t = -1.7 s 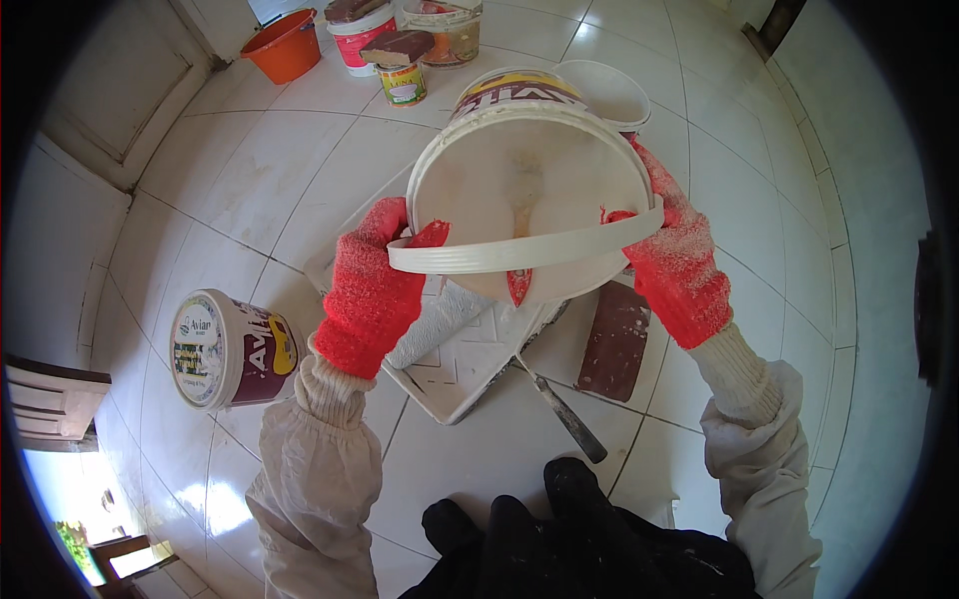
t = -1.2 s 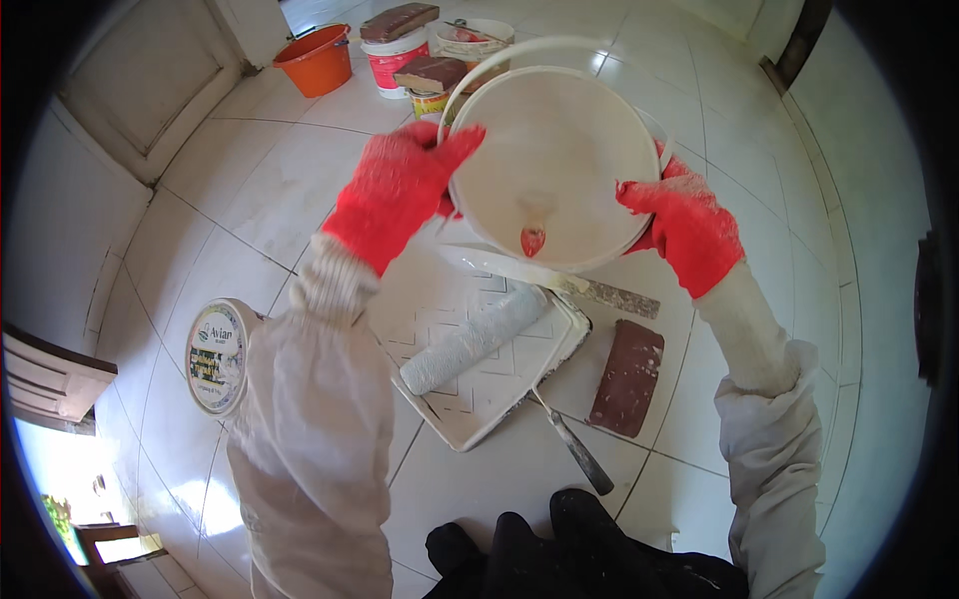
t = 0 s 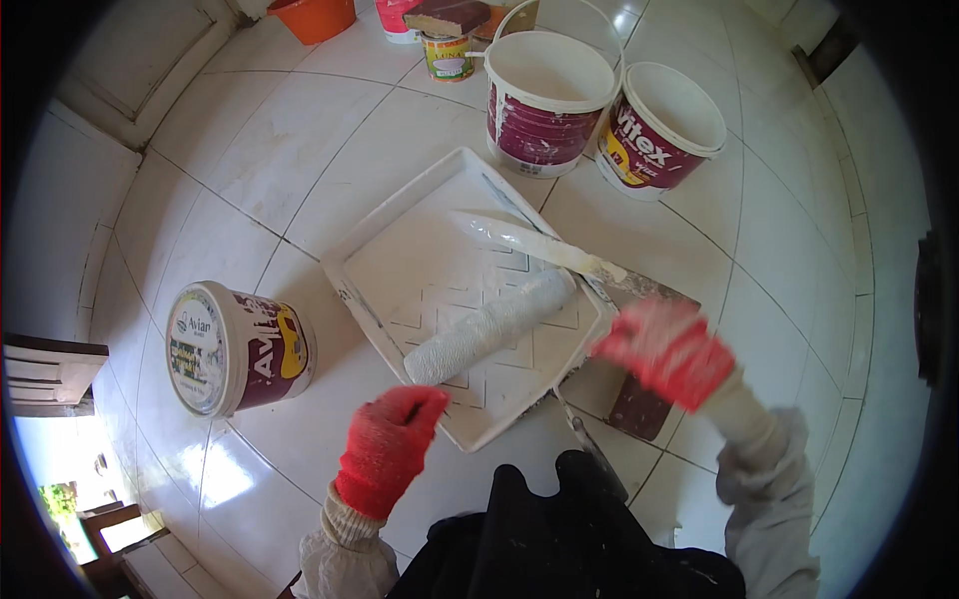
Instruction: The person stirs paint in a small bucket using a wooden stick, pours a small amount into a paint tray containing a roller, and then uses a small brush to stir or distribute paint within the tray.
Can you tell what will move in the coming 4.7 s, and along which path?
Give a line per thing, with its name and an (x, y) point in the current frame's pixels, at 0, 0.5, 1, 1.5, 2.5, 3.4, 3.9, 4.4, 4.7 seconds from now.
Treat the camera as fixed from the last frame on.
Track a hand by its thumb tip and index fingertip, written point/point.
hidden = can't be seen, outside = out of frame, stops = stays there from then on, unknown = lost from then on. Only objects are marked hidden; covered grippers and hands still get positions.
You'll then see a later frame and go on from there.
paint roller: (490, 326) (505, 349) (501, 342) (489, 340) (536, 359) (476, 306) (463, 298) (482, 325) (459, 287)
paint-covered wooden stirring stick: (572, 259) (572, 259) (572, 259) (572, 259) (576, 250) (509, 107) (468, 119) (445, 122) (451, 133)
left hand: (435, 399)/(435, 395) (526, 474)/(523, 465) (564, 477)/(571, 459) (608, 442)/(610, 457) (640, 302)/(648, 263) (528, 132)/(493, 112) (487, 151)/(462, 129) (469, 153)/(445, 136) (473, 163)/(447, 160)
right hand: (601, 355)/(624, 337) (614, 483)/(620, 447) (605, 468)/(608, 424) (615, 466)/(616, 448) (615, 510)/(627, 468) (589, 443)/(589, 400) (587, 428)/(579, 381) (599, 442)/(590, 395) (570, 419)/(564, 372)

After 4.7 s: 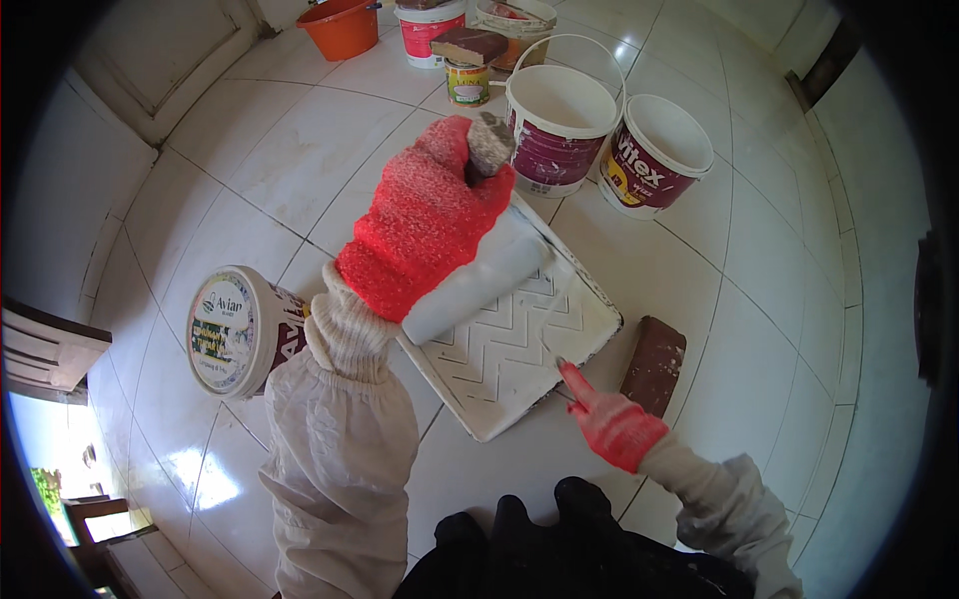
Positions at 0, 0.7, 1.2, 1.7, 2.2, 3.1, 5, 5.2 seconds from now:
paint roller: (477, 289) (513, 331) (504, 330) (501, 326) (511, 335) (507, 333) (503, 320) (502, 318)
paint-covered wooden stirring stick: (487, 150) (559, 328) (555, 329) (554, 296) (565, 311) (556, 268) (538, 295) (540, 322)
left hand: (511, 171)/(491, 168) (605, 396)/(600, 367) (621, 418)/(626, 418) (622, 420)/(622, 424) (628, 429)/(627, 435) (625, 428)/(624, 436) (623, 413)/(624, 425) (622, 414)/(627, 421)
right hand: (576, 409)/(570, 367) (605, 386)/(611, 343) (618, 393)/(604, 390) (594, 347)/(595, 317) (623, 350)/(625, 317) (607, 322)/(611, 298) (611, 362)/(626, 347) (599, 382)/(611, 369)

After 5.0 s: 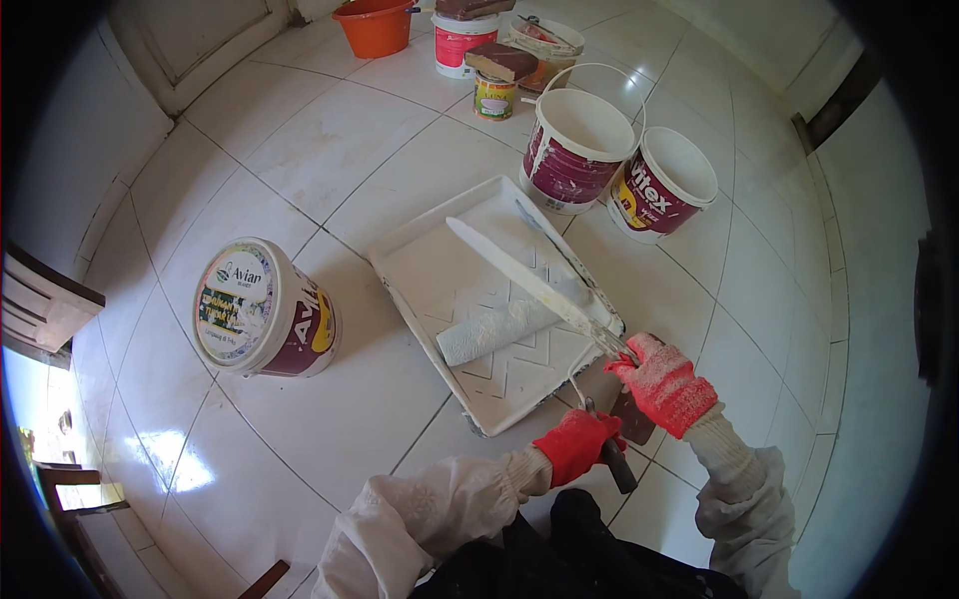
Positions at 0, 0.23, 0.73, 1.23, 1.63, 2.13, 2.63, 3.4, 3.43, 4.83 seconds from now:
paint-covered wooden stirring stick: (551, 298) (552, 323) (543, 309) (527, 335) (584, 290) (588, 323) (644, 376) (501, 351) (500, 353) (531, 339)
left hand: (619, 418)/(619, 431) (618, 418)/(622, 427) (613, 421)/(617, 426) (610, 437)/(619, 427) (610, 429)/(610, 434) (613, 433)/(611, 437) (610, 428)/(606, 429) (610, 450)/(624, 435) (608, 450)/(623, 435) (613, 430)/(624, 426)
right hand: (612, 368)/(625, 356) (601, 385)/(611, 375) (604, 397)/(586, 382) (572, 385)/(562, 395) (616, 357)/(612, 360) (630, 410)/(638, 408) (711, 485)/(713, 489) (574, 420)/(560, 378) (577, 423)/(564, 382) (573, 410)/(580, 370)

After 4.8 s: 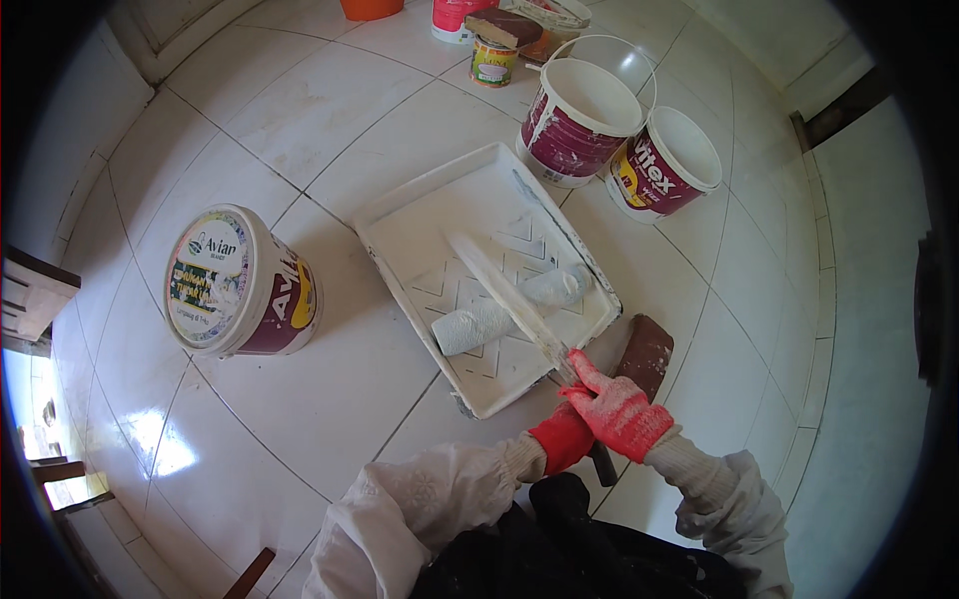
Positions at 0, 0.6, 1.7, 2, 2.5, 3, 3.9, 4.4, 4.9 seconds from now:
paint roller: (509, 308) (516, 307) (510, 304) (513, 309) (512, 305) (508, 298) (512, 290) (463, 229) (456, 214)
paint-covered wooden stirring stick: (527, 316) (586, 389) (535, 292) (557, 316) (613, 388) (714, 205) (649, 122) stops
left hand: (610, 415)/(621, 411) (608, 444)/(616, 432) (607, 418)/(605, 416) (608, 423)/(608, 425) (607, 417)/(605, 419) (601, 414)/(596, 415) (599, 396)/(598, 407) (521, 380)/(543, 387) (524, 381)/(544, 387)
right hand: (572, 394)/(580, 352) (647, 498)/(659, 457) (585, 359)/(580, 338) (613, 396)/(607, 367) (686, 474)/(679, 453) (770, 308)/(765, 283) (596, 438)/(597, 406) (557, 346)/(565, 314) (524, 327)/(532, 318)

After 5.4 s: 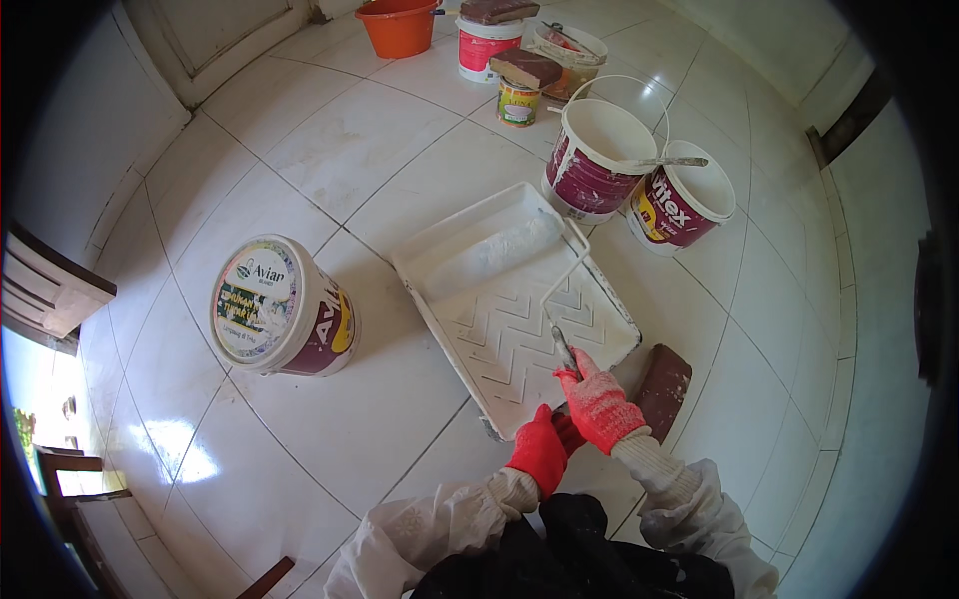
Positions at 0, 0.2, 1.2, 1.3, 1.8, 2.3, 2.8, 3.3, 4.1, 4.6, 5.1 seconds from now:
paint roller: (491, 255) (510, 251) (566, 192) (559, 190) (537, 202) (498, 236) (492, 269) (492, 260) (478, 237) (495, 270) (526, 317)
right hand: (563, 371)/(573, 353) (579, 372)/(592, 351) (614, 332)/(635, 303) (609, 325)/(629, 297) (575, 343)/(597, 311) (550, 360)/(566, 337) (572, 379)/(571, 370) (567, 362)/(571, 356) (551, 330)/(556, 344) (579, 370)/(584, 380) (614, 423)/(612, 427)

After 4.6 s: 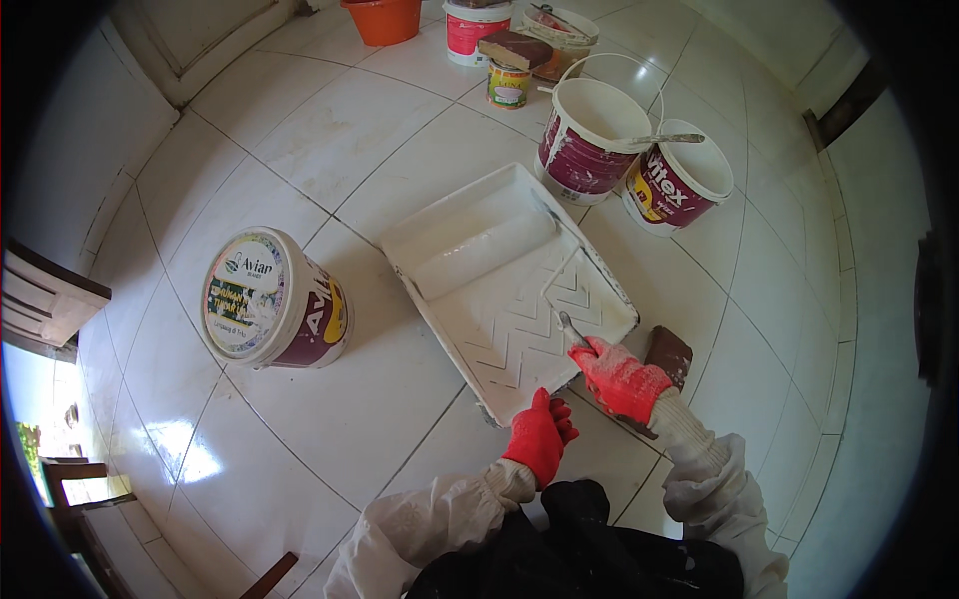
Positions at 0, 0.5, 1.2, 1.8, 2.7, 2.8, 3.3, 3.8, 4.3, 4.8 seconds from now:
paint roller: (485, 253) (519, 300) (549, 351) (535, 318) (507, 282) (496, 271) (478, 247) (480, 226) (508, 220) (549, 189)
left hand: (542, 390)/(561, 402) (546, 396)/(565, 409) (552, 416)/(567, 427) (552, 418)/(567, 429) (545, 409)/(559, 421) (539, 406)/(554, 417) (535, 400)/(549, 405) stops
right hand: (574, 354)/(580, 364) (612, 408)/(611, 412) (652, 461)/(650, 457) (643, 421)/(640, 427) (604, 379)/(612, 390) (594, 367)/(602, 377) (558, 336)/(563, 348) (545, 347)/(551, 340) (589, 349)/(603, 321) (621, 327)/(639, 298)

